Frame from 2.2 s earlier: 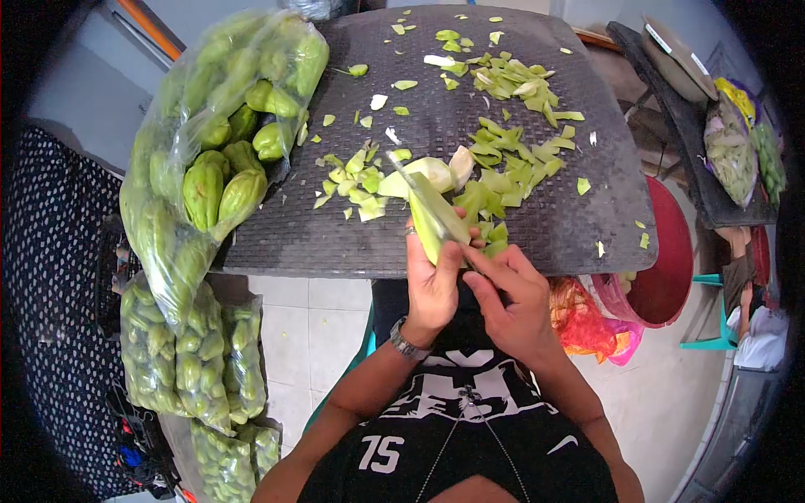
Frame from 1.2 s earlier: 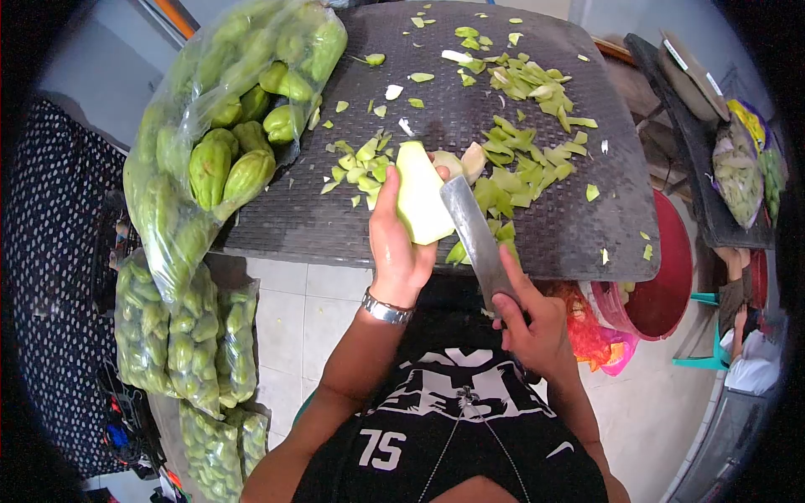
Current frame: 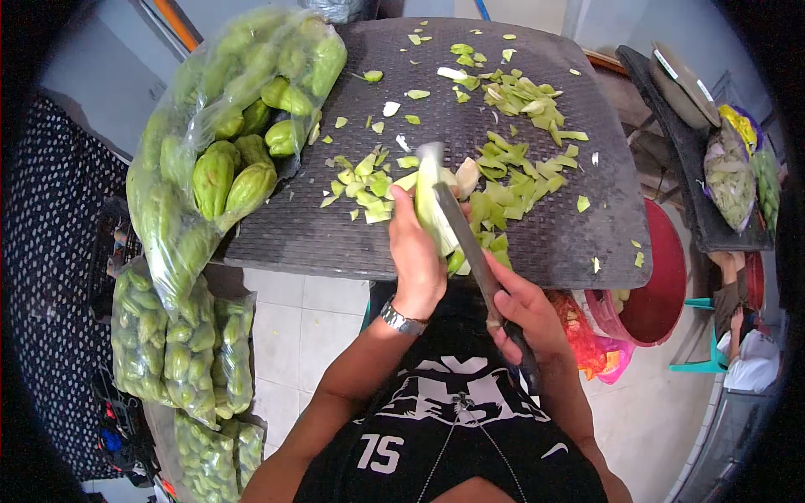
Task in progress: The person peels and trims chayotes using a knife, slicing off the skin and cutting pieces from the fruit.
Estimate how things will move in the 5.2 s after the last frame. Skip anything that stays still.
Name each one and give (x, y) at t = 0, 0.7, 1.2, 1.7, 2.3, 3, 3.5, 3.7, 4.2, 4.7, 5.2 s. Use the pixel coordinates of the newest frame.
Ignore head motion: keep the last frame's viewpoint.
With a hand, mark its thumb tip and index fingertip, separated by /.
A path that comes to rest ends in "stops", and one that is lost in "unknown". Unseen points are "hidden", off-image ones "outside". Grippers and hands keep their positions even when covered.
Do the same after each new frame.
large kitchen knife: (479, 268) (544, 247) (533, 233) (525, 249) (542, 228) (476, 232) (538, 225) (527, 207) (482, 225) (472, 257) (464, 277)
peeled chayote half: (434, 211) (424, 199) (690, 236) hidden hidden hidden hidden hidden hidden hidden hidden
peeled chayote half: (409, 184) (409, 184) (409, 184) (439, 187) (430, 187) (442, 263) (414, 225) (398, 218) (418, 229) (385, 213) (391, 215)
left hand: (395, 189)/(441, 181) (404, 163)/(429, 167) (670, 187)/(666, 187) (441, 212)/(438, 162) (453, 195)/(445, 175) (459, 287)/(468, 254) (416, 237)/(399, 205) (400, 233)/(387, 206) (424, 228)/(422, 213) (354, 184)/(397, 177) (363, 183)/(406, 179)
right hand: (497, 296)/(483, 256) (552, 246)/(550, 218) (537, 253)/(532, 233) (531, 253)/(527, 230) (534, 250)/(537, 229) (502, 249)/(525, 251) (541, 206)/(532, 249) (536, 209)/(531, 223) (460, 250)/(458, 252) (476, 292)/(481, 239) (472, 307)/(472, 251)

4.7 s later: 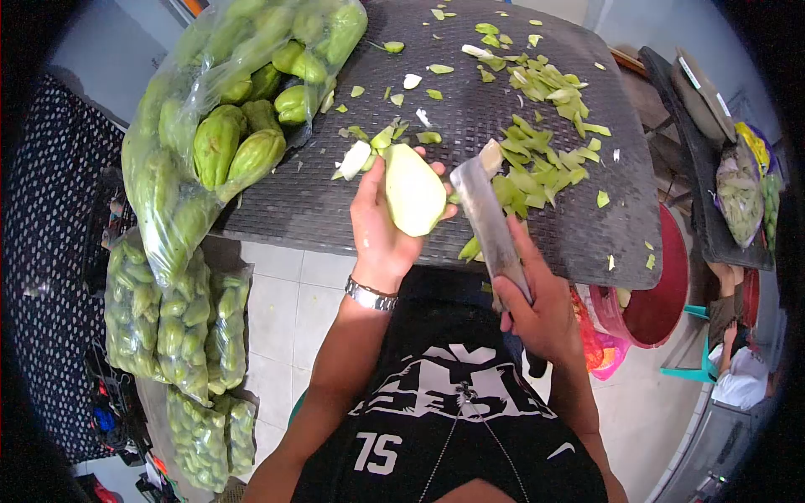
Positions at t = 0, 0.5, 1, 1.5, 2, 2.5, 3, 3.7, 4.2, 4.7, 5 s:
large kitchen knife: (497, 245) (486, 265) (487, 263) (487, 266) (492, 257) (456, 259) (453, 252) (443, 262) (464, 260) (482, 236) (491, 212)
peeled chayote half: (413, 191) (419, 194) (436, 196) (439, 196) (422, 191) (417, 182) (438, 200) (415, 207) (403, 211) (448, 228) (459, 231)
left hand: (375, 157)/(422, 152) (386, 157)/(432, 156) (400, 159)/(450, 157) (400, 163)/(446, 158) (378, 160)/(425, 150) (366, 158)/(416, 149) (383, 174)/(437, 165) (343, 192)/(399, 179) (345, 184)/(389, 182) (422, 184)/(455, 182) (442, 217)/(456, 193)
right hand: (499, 282)/(507, 226) (492, 297)/(497, 239) (492, 298)/(499, 241) (489, 297)/(492, 241) (501, 305)/(496, 248) (478, 304)/(472, 257) (477, 292)/(473, 248) (468, 306)/(466, 261) (480, 301)/(480, 257) (484, 278)/(493, 227) (494, 259)/(507, 207)

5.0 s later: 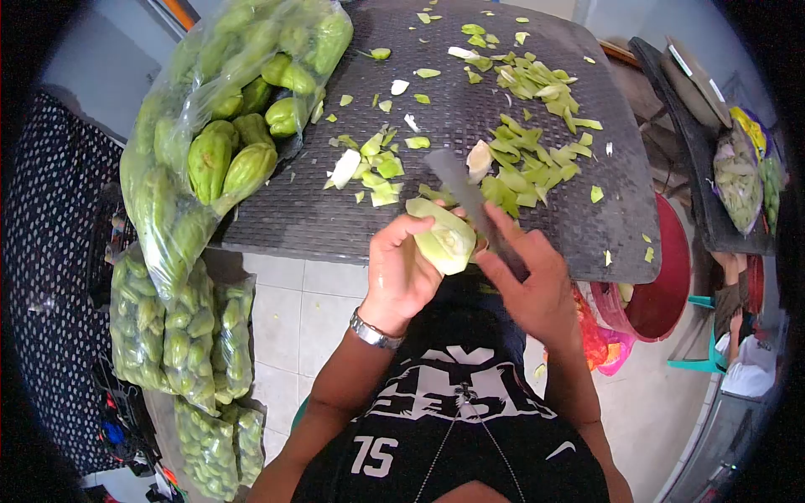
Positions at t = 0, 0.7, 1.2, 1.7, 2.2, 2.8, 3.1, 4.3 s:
large kitchen knife: (478, 214) (540, 211) (544, 212) (554, 248) (536, 214) (538, 213) stops
peeled chayote half: (441, 235) (426, 237) (422, 239) (649, 151) hidden hidden hidden hidden
whole green chayote: (286, 117) (286, 117) (286, 117) (286, 117) (286, 117) (281, 114) (318, 137) (439, 175)
left hand: (428, 221)/(443, 197) (397, 188)/(442, 207) (409, 198)/(444, 215) (650, 118)/(652, 125) (417, 106)/(413, 113) (289, 123)/(289, 90) (290, 153)/(324, 97) (397, 155)/(455, 160)
right hand: (483, 261)/(494, 208) (540, 247)/(553, 208) (541, 247)/(548, 212) (536, 250)/(545, 222) (536, 248)/(544, 211) stops

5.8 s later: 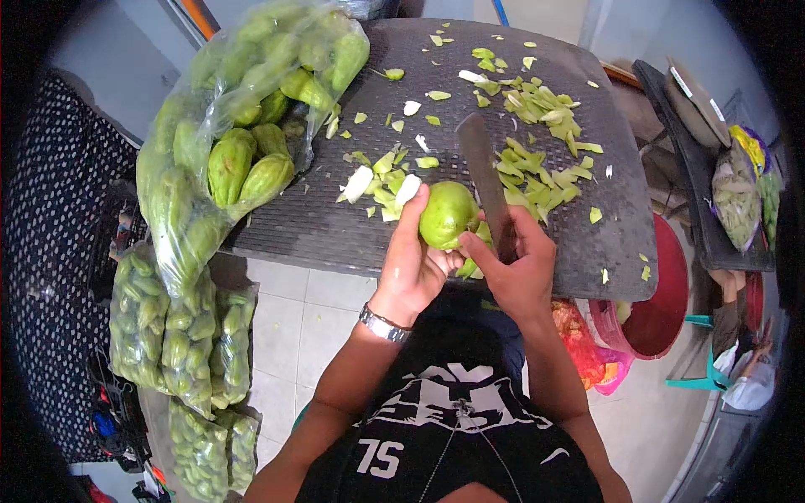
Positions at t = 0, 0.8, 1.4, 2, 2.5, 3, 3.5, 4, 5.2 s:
large kitchen knife: (489, 191) (465, 211) (469, 220) (485, 208) (470, 217) (543, 238) (571, 248) (572, 241) (564, 242)
whole green chayote: (448, 215) (456, 232) (453, 234) (452, 230) (451, 235) (433, 213) (439, 207) (448, 201) (454, 215)
left hand: (417, 185)/(455, 195) (427, 199)/(452, 203) (433, 211)/(451, 207) (438, 222)/(442, 201) (450, 242)/(446, 210) (399, 199)/(445, 199) (404, 176)/(451, 186) (467, 223)/(430, 172) (433, 200)/(455, 194)
right hand: (466, 239)/(488, 222) (469, 252)/(488, 226) (476, 258)/(490, 236) (480, 251)/(492, 250) (469, 260)/(482, 257) (521, 246)/(514, 257) (548, 257)/(538, 264) (544, 258)/(537, 265) (534, 257)/(530, 267)

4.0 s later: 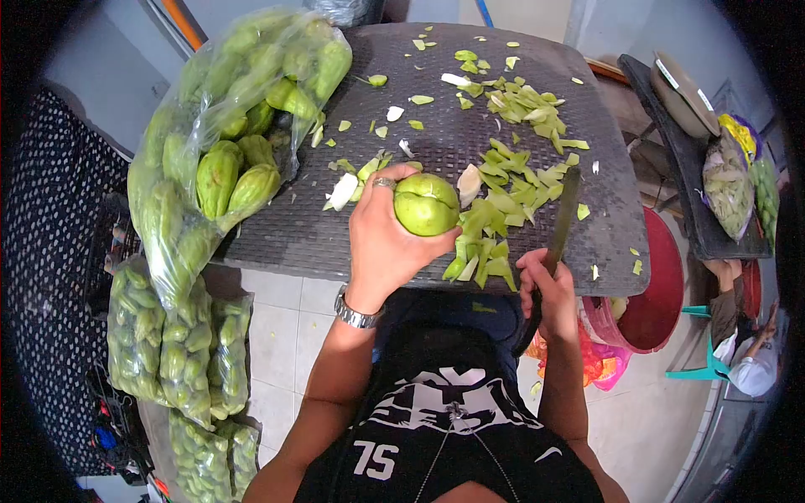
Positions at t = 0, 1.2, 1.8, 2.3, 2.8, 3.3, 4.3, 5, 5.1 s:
large kitchen knife: (558, 239) (550, 240) (550, 241) (468, 271) (497, 208) (504, 203) (492, 230) (438, 278) (438, 276)
whole green chayote: (425, 205) (432, 216) (427, 217) (440, 237) (454, 261) (426, 246) (418, 241) (443, 245) (444, 244)
left hand: (450, 225)/(410, 176) (414, 204)/(437, 197) (399, 209)/(438, 195) (462, 270)/(441, 215) (474, 292)/(453, 231) (387, 202)/(443, 220) (389, 210)/(429, 217) (416, 220)/(435, 221) (412, 219)/(436, 221)
right hand: (531, 257)/(524, 264) (520, 257)/(517, 266) (521, 258)/(518, 266) (473, 297)/(504, 287) (509, 237)/(533, 252) (524, 222)/(535, 247) (491, 260)/(522, 264) (447, 313)/(483, 278) (446, 312)/(483, 277)

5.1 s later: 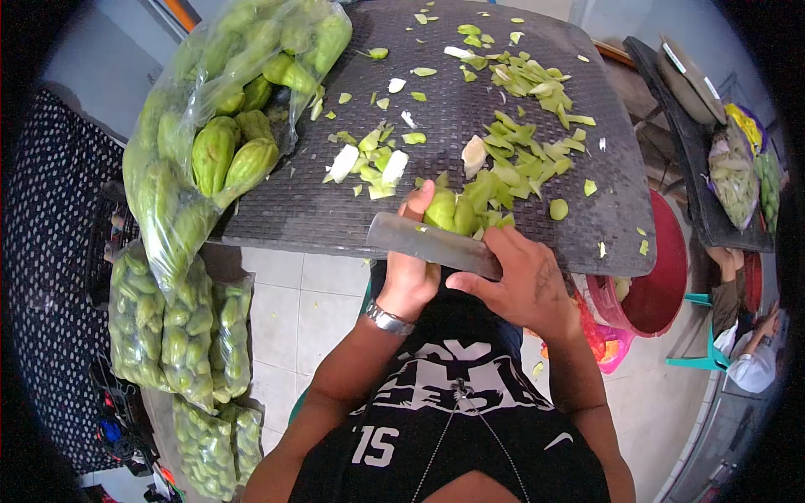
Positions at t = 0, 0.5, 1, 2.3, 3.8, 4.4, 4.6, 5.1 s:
large kitchen knife: (443, 248) (435, 260) (525, 165) (531, 165) (440, 236) (503, 176) (494, 183) (496, 186)
whole green chayote: (449, 215) (454, 219) (432, 223) (431, 222) (445, 211) (429, 212) (429, 210) (439, 215)
left hand: (416, 189)/(440, 192) (423, 188)/(456, 193) (404, 181)/(442, 193) (403, 182)/(438, 189) (414, 185)/(426, 178) (402, 175)/(443, 184) (395, 179)/(437, 183) (418, 180)/(456, 181)
right hand: (452, 285)/(490, 250) (450, 287)/(492, 258) (539, 191)/(561, 215) (536, 190)/(562, 205) (457, 257)/(497, 246) (514, 198)/(538, 224) (510, 205)/(529, 231) (507, 210)/(525, 229)

